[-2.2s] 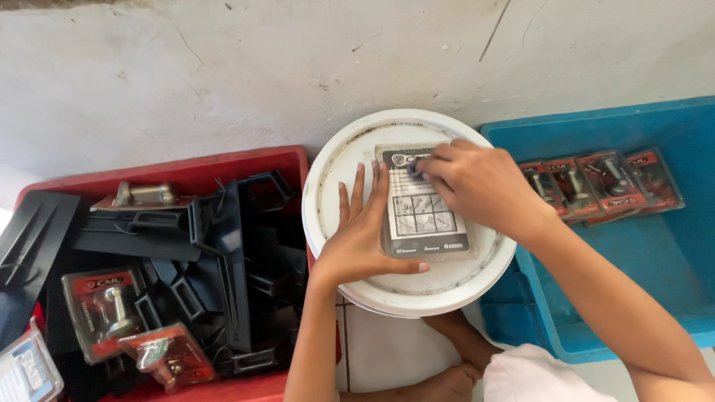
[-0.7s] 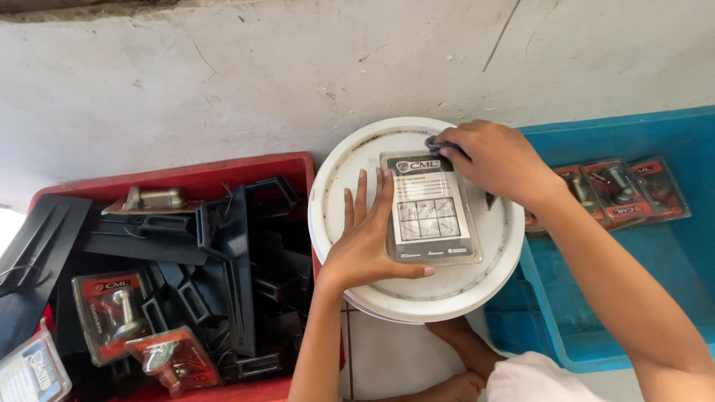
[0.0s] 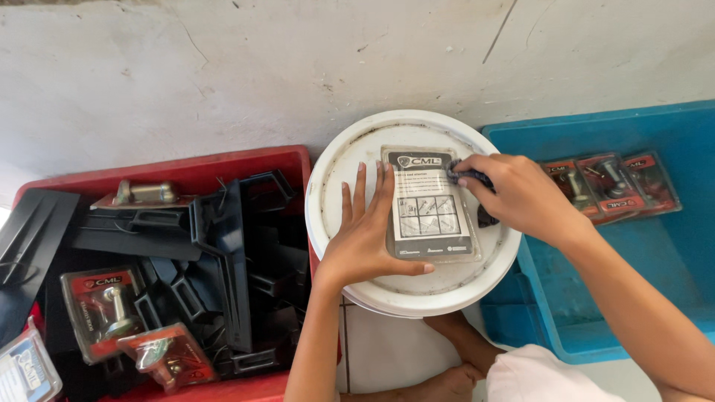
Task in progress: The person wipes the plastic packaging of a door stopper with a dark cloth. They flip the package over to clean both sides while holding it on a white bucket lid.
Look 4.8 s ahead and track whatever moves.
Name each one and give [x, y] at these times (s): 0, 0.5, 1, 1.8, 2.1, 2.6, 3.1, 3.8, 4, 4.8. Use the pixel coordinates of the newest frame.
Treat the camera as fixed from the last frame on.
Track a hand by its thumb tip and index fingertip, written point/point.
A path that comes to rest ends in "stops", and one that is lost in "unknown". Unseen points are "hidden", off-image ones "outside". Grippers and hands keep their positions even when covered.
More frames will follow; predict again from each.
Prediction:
dark patterned cloth: [475, 182] [485, 229] [429, 254] [444, 241] [461, 237] [494, 189] [408, 152] [397, 204] [395, 206] [428, 140]
left hand: [433, 274]/[390, 166] [434, 272]/[393, 167] [424, 273]/[394, 164] [433, 275]/[391, 166] [434, 272]/[393, 166] [434, 272]/[395, 167] [435, 272]/[383, 159] [434, 270]/[375, 163] [433, 270]/[376, 162] [435, 267]/[382, 160]
right hand: [465, 182]/[458, 170] [483, 231]/[468, 218] [463, 259]/[435, 258] [477, 251]/[456, 244] [480, 246]/[470, 243] [475, 195]/[461, 187] [423, 149]/[407, 149] [426, 210]/[401, 215] [426, 209]/[397, 209] [452, 146]/[426, 139]

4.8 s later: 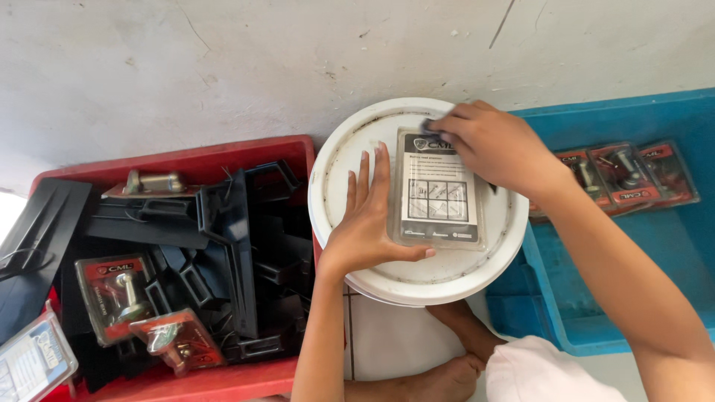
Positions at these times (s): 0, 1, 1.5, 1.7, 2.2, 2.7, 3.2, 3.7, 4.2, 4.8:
CML door stopper package: [438, 189] [432, 197] [429, 192] [430, 191] [426, 186] [415, 186] [434, 162] [415, 195] [418, 194] [412, 197]
dark patterned cloth: [431, 127] [445, 212] [439, 157] [448, 135] [495, 172] [517, 159] [498, 197] [477, 235] [476, 185] [436, 150]
left hand: [436, 256]/[383, 148] [430, 266]/[385, 154] [431, 259]/[389, 152] [433, 257]/[387, 152] [416, 225]/[397, 157] [389, 195]/[380, 158] [418, 205]/[380, 150] [395, 191]/[377, 163] [429, 212]/[398, 147] [436, 253]/[385, 146]
right hand: [455, 134]/[429, 127] [475, 231]/[438, 214] [452, 170]/[425, 158] [463, 156]/[445, 139] [469, 150]/[467, 154] [497, 165]/[501, 152] [467, 199]/[475, 207] [464, 229]/[458, 246] [463, 193]/[455, 178] [437, 151]/[437, 146]

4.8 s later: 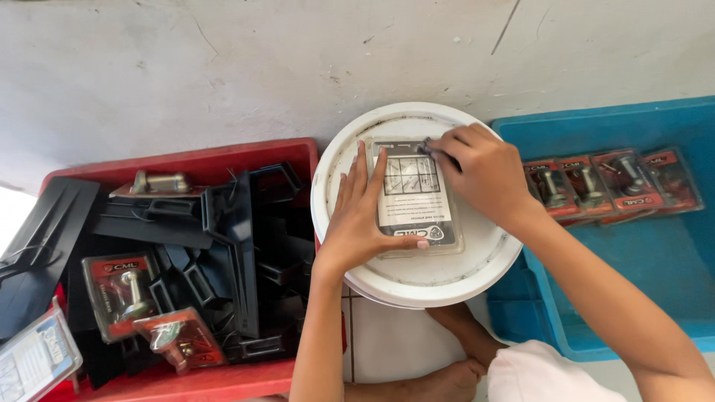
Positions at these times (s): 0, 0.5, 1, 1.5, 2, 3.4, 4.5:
dark patterned cloth: [436, 153] [454, 161] [468, 197] [460, 176] [467, 232] [418, 228] [420, 202]
left hand: [434, 253]/[386, 148] [435, 249]/[386, 147] [435, 247]/[387, 147] [436, 246]/[388, 146] [434, 248]/[392, 145] [432, 268]/[382, 150] [433, 255]/[383, 158]
right hand: [437, 154]/[437, 149] [444, 162]/[441, 154] [446, 197]/[446, 183] [451, 174]/[449, 160] [455, 230]/[453, 215] [427, 244]/[430, 239] [429, 220]/[424, 218]

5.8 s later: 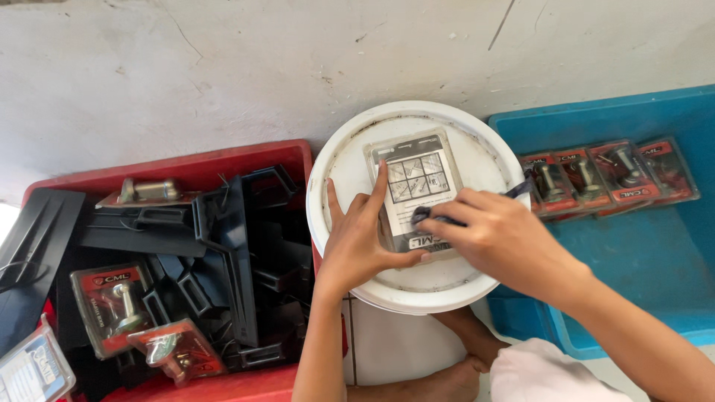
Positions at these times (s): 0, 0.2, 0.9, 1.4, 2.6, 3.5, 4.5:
dark patterned cloth: [430, 217] [443, 197] [430, 198] [431, 202] [438, 142] [461, 161] [525, 224]
left hand: [431, 257]/[382, 160] [431, 258]/[382, 161] [429, 259]/[383, 163] [431, 261]/[385, 163] [429, 260]/[389, 163] [433, 257]/[388, 162] [443, 277]/[395, 159]
right hand: [451, 228]/[429, 226] [463, 205]/[438, 204] [451, 207]/[426, 203] [453, 212]/[429, 207] [457, 154]/[434, 147] [459, 163]/[447, 151] [456, 257]/[453, 252]

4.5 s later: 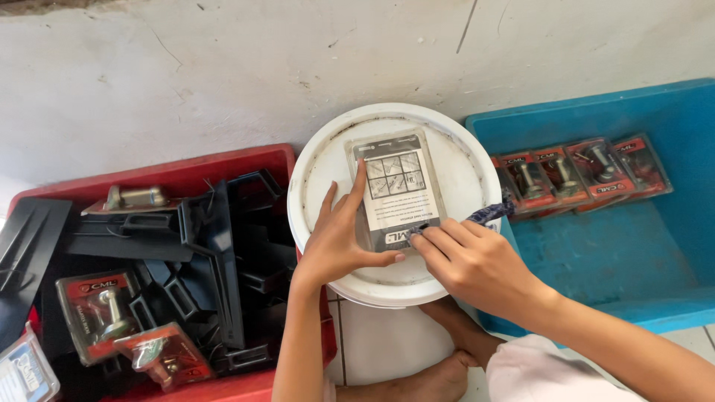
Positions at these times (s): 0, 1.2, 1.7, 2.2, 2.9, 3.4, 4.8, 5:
CML door stopper package: [399, 192] [393, 189] [395, 190] [394, 191] [393, 183] [372, 192] [393, 203] [391, 204]
dark patterned cloth: [489, 213] [392, 192] [392, 175] [433, 146] [454, 180] [453, 151] stops
left hand: [415, 267]/[367, 157] [406, 262]/[359, 163] [410, 261]/[362, 160] [412, 257]/[360, 163] [400, 230]/[351, 158] [364, 196]/[317, 153] [346, 244]/[368, 230] [350, 233]/[349, 196]
right hand: [426, 247]/[424, 243] [405, 192]/[396, 197] [405, 180]/[404, 186] [424, 143]/[421, 132] [449, 155]/[434, 129] [405, 165]/[412, 120] [438, 208]/[433, 211] [437, 200]/[430, 188]

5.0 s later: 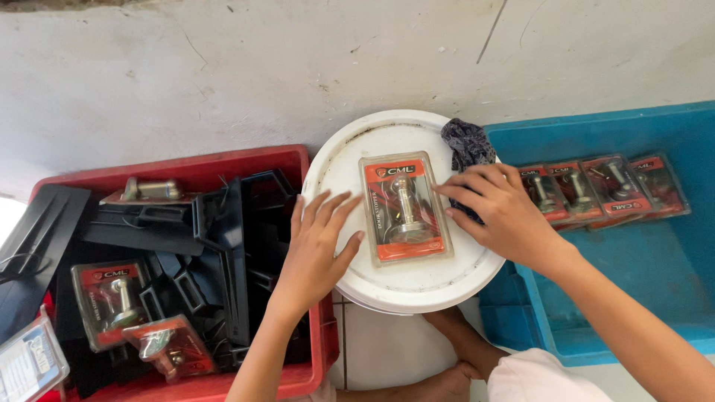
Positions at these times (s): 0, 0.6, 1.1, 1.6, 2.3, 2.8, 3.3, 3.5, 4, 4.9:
dark patterned cloth: [469, 154] [466, 187] [431, 174] [432, 202] [426, 191] [420, 162] [449, 220] [458, 229] [436, 166] [428, 168]
left hand: [361, 235]/[363, 199] [437, 232]/[388, 152] [431, 265]/[385, 166] [428, 263]/[388, 162] [430, 261]/[384, 163] [430, 260]/[386, 163] [430, 263]/[388, 163] stops
right hand: [449, 207]/[443, 196] [464, 156]/[451, 137] [429, 193]/[410, 175] [444, 221]/[428, 211] [444, 210]/[424, 204] [440, 185]/[415, 176] [457, 230]/[431, 222] [465, 237]/[438, 231] [449, 184]/[421, 173] [447, 178]/[427, 184]

